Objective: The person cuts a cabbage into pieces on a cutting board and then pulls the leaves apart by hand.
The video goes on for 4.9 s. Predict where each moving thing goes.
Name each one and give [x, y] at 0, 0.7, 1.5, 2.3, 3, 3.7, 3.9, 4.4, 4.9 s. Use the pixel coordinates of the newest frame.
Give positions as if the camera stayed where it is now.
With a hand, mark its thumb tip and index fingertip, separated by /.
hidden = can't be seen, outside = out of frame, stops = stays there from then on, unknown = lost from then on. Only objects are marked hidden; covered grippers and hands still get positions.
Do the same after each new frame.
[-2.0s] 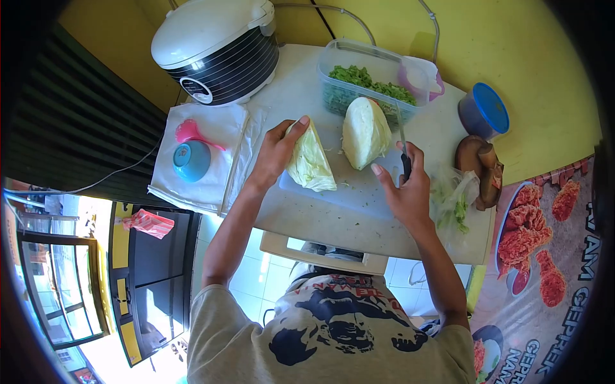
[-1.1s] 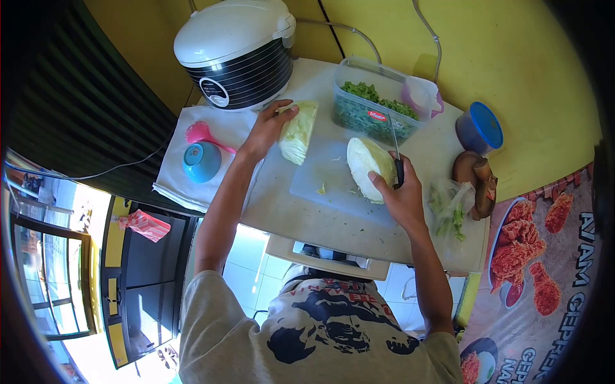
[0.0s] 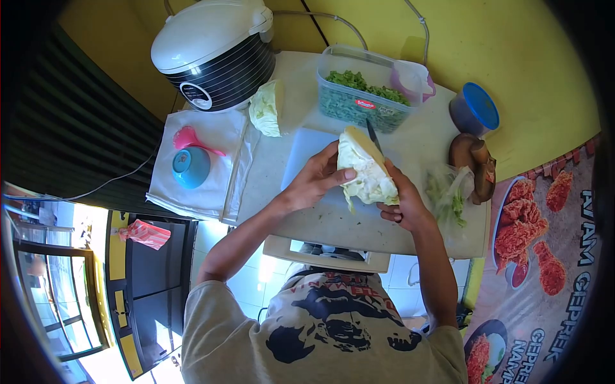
black-handled kitchen knife: [375, 140] [401, 150] [400, 150] [398, 145] [397, 146] [398, 162] [387, 157] [382, 154] [378, 162]
left hand: [356, 173]/[354, 140] [349, 156]/[352, 145] [333, 148]/[335, 137] [342, 135]/[342, 138] [317, 145]/[307, 132] [357, 166]/[351, 133] [357, 168]/[349, 135] [356, 181]/[346, 136] [354, 179]/[347, 138]
right hand: [387, 161]/[370, 180] [387, 166]/[385, 161] [386, 162]/[390, 168] [385, 160]/[388, 163] [383, 161]/[387, 161] [399, 182]/[391, 182] [391, 180]/[382, 186] [385, 179]/[385, 188] [375, 186]/[379, 195]

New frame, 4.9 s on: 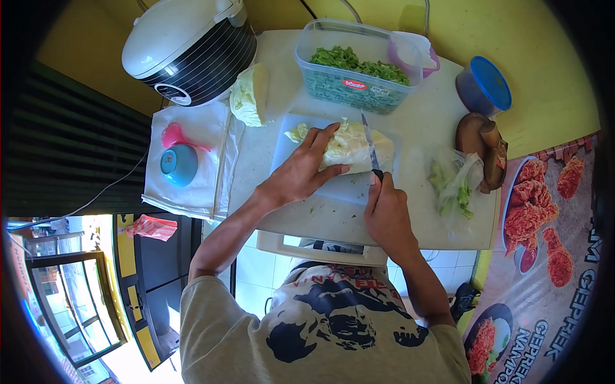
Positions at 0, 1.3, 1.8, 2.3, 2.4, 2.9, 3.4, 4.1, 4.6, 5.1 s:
large cabbage wedge: [356, 147] [356, 151] [347, 134] [346, 136] stops
black-handled kitchen knife: [372, 151] [374, 161] [378, 158] [396, 159] [397, 156] [398, 147] [384, 138] [370, 156] [356, 147] [395, 167]
left hand: [345, 170]/[336, 124] [344, 170]/[335, 129] [337, 155]/[324, 116] [337, 156]/[325, 114] [337, 157]/[328, 114] [340, 161]/[332, 115] [340, 150]/[328, 116] [334, 143]/[324, 114] [329, 134]/[321, 120] [339, 156]/[325, 120]
right hand: [369, 179]/[374, 186] [375, 190]/[384, 200] [385, 189]/[394, 200] [415, 184]/[423, 196] [414, 177]/[424, 190] [424, 161]/[451, 175] [409, 146]/[441, 169] [372, 180]/[384, 190] [347, 173]/[354, 185] [409, 197]/[422, 206]

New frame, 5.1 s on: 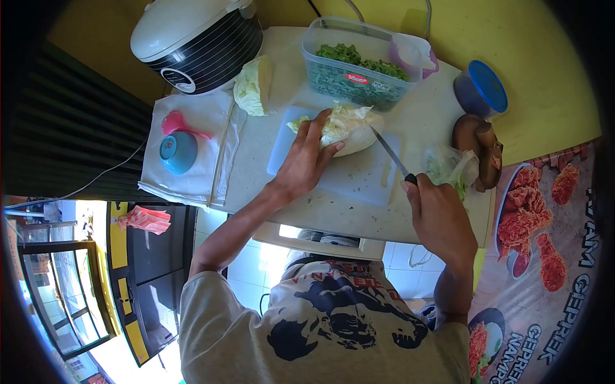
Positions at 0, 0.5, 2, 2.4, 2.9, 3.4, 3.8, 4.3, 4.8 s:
black-handled kitchen knife: [394, 157] [389, 161] [365, 150] [369, 142] [361, 140] [391, 167] [386, 165] [394, 161] [382, 164]
left hand: [339, 147]/[327, 111] [346, 156]/[326, 113] [341, 140]/[325, 107] [344, 135]/[327, 107] [339, 134]/[326, 108] [345, 161]/[335, 118] [346, 164]/[335, 121] [350, 170]/[342, 126] [351, 154]/[340, 115]
right hand: [408, 185]/[420, 197] [411, 189]/[425, 201] [368, 173]/[381, 176] [376, 164]/[389, 174] [367, 165]/[379, 176] [403, 193]/[420, 206] [403, 194]/[418, 212] [405, 194]/[425, 203] [397, 180]/[416, 190]

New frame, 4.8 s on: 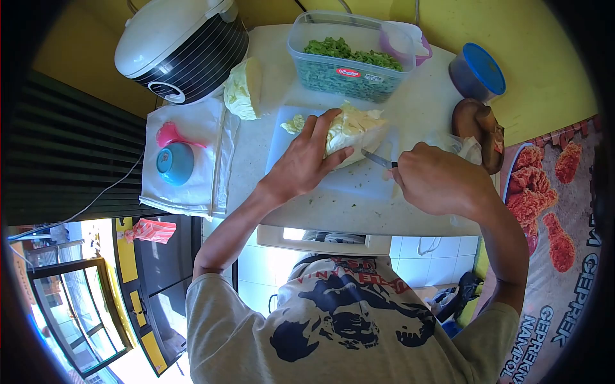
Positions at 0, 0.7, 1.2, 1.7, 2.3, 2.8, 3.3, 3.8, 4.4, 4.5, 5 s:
large cabbage wedge: [353, 133] [345, 129] [341, 132] [343, 132] [342, 132] [344, 133] [344, 130] [344, 131] [341, 131] stops
black-handled kitchen knife: [381, 160] [400, 177] [389, 145] [370, 139] [367, 157] [370, 160] [365, 162] [363, 160] [356, 158] [366, 160] [392, 122]
left hand: [349, 152]/[334, 112] [337, 149]/[318, 110] [330, 151]/[318, 113] [330, 153]/[318, 114] [331, 154]/[318, 114] [330, 154]/[317, 116] [330, 152]/[317, 114] [332, 150]/[316, 114] [329, 148]/[312, 114] [331, 153]/[314, 118] [331, 160]/[315, 114]
right hand: [397, 175]/[418, 185] [423, 198]/[440, 206] [405, 166]/[418, 182] [379, 164]/[393, 175] [367, 176]/[379, 185] [371, 182]/[383, 190] [367, 183]/[380, 190] [366, 181]/[378, 190] [358, 178]/[368, 193] [372, 178]/[383, 193] [391, 156]/[402, 148]

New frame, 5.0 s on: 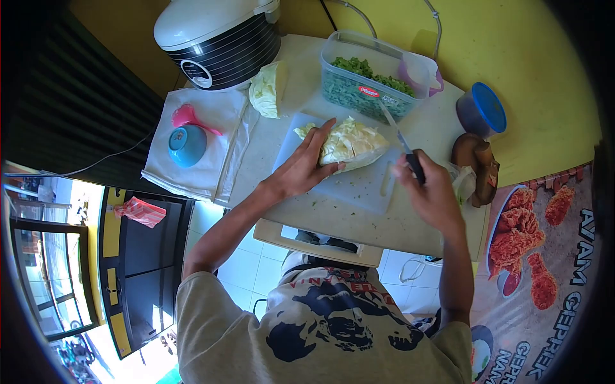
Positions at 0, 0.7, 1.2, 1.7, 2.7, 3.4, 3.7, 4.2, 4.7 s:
large cabbage wedge: [352, 145] [347, 146] [350, 149] [354, 147] [356, 160] [357, 160] [357, 159] [365, 153] [353, 151]
black-handled kitchen knife: [402, 140] [361, 135] [362, 130] [395, 139] [395, 138] [378, 138] [375, 140] [394, 144] [450, 86]
left hand: [341, 167]/[333, 123] [340, 171]/[333, 127] [338, 174]/[343, 128] [334, 170]/[347, 126] [335, 173]/[359, 135] [335, 170]/[355, 134] [336, 169]/[356, 134] [347, 170]/[364, 130] [334, 173]/[345, 132]
right hand: [398, 170]/[407, 165] [360, 161]/[374, 141] [366, 166]/[376, 143] [410, 159]/[412, 151] [414, 139]/[436, 129] [405, 135]/[420, 133] [398, 137]/[414, 130] [418, 150]/[431, 142] [471, 103]/[488, 96]

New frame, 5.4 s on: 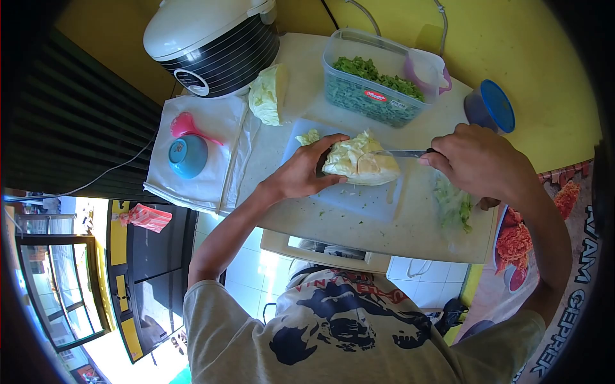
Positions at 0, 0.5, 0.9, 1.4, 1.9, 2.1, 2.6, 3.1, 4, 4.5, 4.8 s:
black-handled kitchen knife: [409, 154] [393, 148] [389, 151] [390, 149] [469, 73] [415, 121] [397, 188] [386, 185] [390, 186] [383, 193] [383, 193]
left hand: [341, 181]/[346, 138] [340, 180]/[348, 138] [344, 182]/[350, 139] [349, 182]/[358, 129] [352, 182]/[356, 133] [355, 183]/[352, 132] [345, 186]/[343, 136] [345, 186]/[340, 136] [346, 185]/[339, 137] stops
right hand: [429, 158]/[454, 164] [412, 152]/[438, 154] [408, 157]/[435, 152] [413, 156]/[430, 147] [476, 90]/[490, 84] [447, 148]/[465, 146] [404, 209]/[415, 213] [391, 199]/[399, 213] [396, 205]/[409, 216] [388, 217]/[401, 224] [388, 214]/[401, 221]

